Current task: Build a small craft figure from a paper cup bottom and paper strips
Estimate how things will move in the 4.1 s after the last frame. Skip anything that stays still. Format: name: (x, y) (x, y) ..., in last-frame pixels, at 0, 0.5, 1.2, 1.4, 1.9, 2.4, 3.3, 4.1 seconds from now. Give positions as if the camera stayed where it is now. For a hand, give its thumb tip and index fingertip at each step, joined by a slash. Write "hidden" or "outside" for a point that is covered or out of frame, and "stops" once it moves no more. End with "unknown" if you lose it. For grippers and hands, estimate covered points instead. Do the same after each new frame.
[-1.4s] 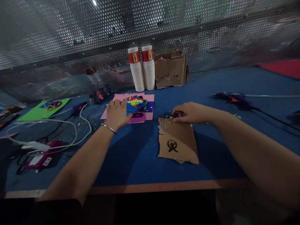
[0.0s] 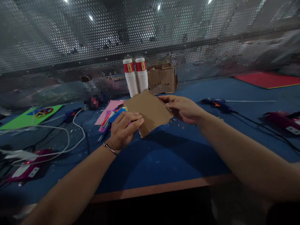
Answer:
brown cardboard piece: (149, 112) (148, 111) (145, 135) (143, 140) (141, 147) (137, 145) (140, 139) (155, 127)
right hand: (162, 106)/(157, 101) (159, 108)/(162, 110) (155, 114)/(156, 116) (154, 119)/(157, 122) (153, 131)/(161, 132) (151, 124)/(160, 128) (155, 111)/(161, 117) (162, 109)/(165, 116)

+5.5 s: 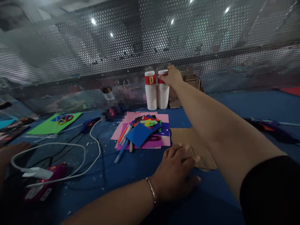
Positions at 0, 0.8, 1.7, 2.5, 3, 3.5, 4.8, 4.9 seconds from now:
brown cardboard piece: (193, 148) (193, 146) (203, 157) stops
red and white paper cup: (163, 78) (165, 101) (173, 144) (160, 132) (133, 114) hidden (155, 131) (161, 134)
red and white paper cup: hidden (164, 79) (163, 77) (180, 112) (191, 139) stops
small dark-handled scissors: (154, 138) (154, 138) (154, 138) (154, 138) (154, 138) (158, 142) (182, 132) (184, 136)
left hand: (202, 183)/(199, 159) (198, 174)/(199, 166) (179, 149)/(174, 132) (166, 135)/(154, 121) (126, 117)/(132, 119) unknown
right hand: (160, 78)/(168, 69) (162, 99)/(163, 91) (161, 78)/(168, 69) (176, 110)/(178, 99) (162, 140)/(159, 135) (166, 147)/(162, 142) (171, 137)/(172, 135) (170, 141)/(171, 138)

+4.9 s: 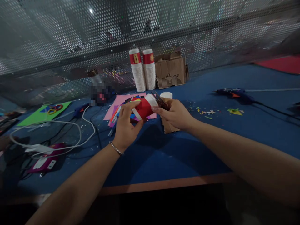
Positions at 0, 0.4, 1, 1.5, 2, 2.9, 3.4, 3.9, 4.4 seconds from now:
red and white paper cup: (145, 107) (142, 104) (139, 101) (137, 101) (138, 100) (141, 103) (147, 105) stops
small dark-handled scissors: (161, 102) (161, 100) (150, 113) (147, 116) (146, 116) (149, 118) (151, 121) stops
left hand: (147, 119)/(138, 102) (140, 112)/(134, 105) (141, 113)/(130, 102) (141, 113)/(127, 102) (141, 113)/(127, 104) (143, 115)/(132, 109) (147, 118)/(136, 109) (147, 118)/(137, 110) (141, 113)/(136, 108)
right hand: (150, 107)/(153, 108) (152, 105)/(152, 104) (146, 109)/(148, 122) (143, 111)/(147, 125) (144, 111)/(148, 125) (144, 112)/(150, 126) stops

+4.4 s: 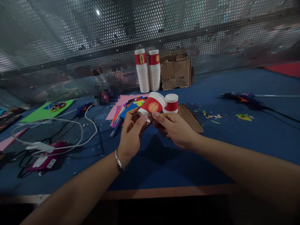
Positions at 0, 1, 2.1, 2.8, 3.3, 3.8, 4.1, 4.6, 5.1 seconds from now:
left hand: (146, 115)/(141, 109) (148, 117)/(142, 110) (145, 113)/(140, 111) (141, 110)/(141, 109) (149, 117)/(142, 110) (143, 113)/(138, 107) (149, 117)/(143, 110) (144, 113)/(141, 110) (145, 114)/(142, 113)

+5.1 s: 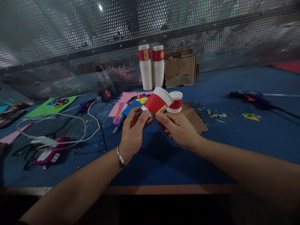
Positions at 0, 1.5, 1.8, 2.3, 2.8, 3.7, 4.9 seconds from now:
left hand: (149, 111)/(146, 110) (152, 113)/(148, 107) (153, 113)/(148, 107) (151, 111)/(145, 102) (156, 118)/(148, 105) (153, 114)/(145, 105) (154, 114)/(145, 106)

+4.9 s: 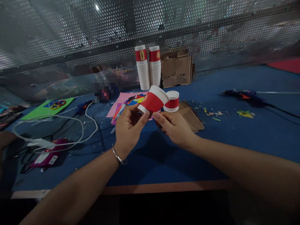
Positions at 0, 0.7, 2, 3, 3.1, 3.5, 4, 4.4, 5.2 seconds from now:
red and white paper cup: (154, 101) (156, 102) (161, 113) (194, 87) (195, 96) (199, 96) stops
small dark-handled scissors: (157, 121) (158, 122) (169, 106) (201, 78) (202, 82) (167, 107) (165, 108) (160, 108) (160, 110)
white paper cup bottom: hidden hidden (141, 112) (146, 118) (147, 118) (152, 120) (152, 118) (151, 113) (152, 117)
left hand: (151, 114)/(142, 106) (153, 116)/(145, 107) (137, 110)/(142, 105) (143, 112)/(151, 108) (144, 113)/(151, 108) (147, 112)/(155, 114) (147, 110)/(152, 111) (148, 110)/(152, 109) (151, 116)/(152, 111)
right hand: (153, 113)/(160, 128) (153, 113)/(160, 127) (157, 107)/(163, 111) (197, 80)/(200, 85) (195, 83)/(198, 87) (156, 110)/(160, 110) (155, 111)/(160, 113) (156, 109)/(159, 114) (156, 113)/(163, 117)

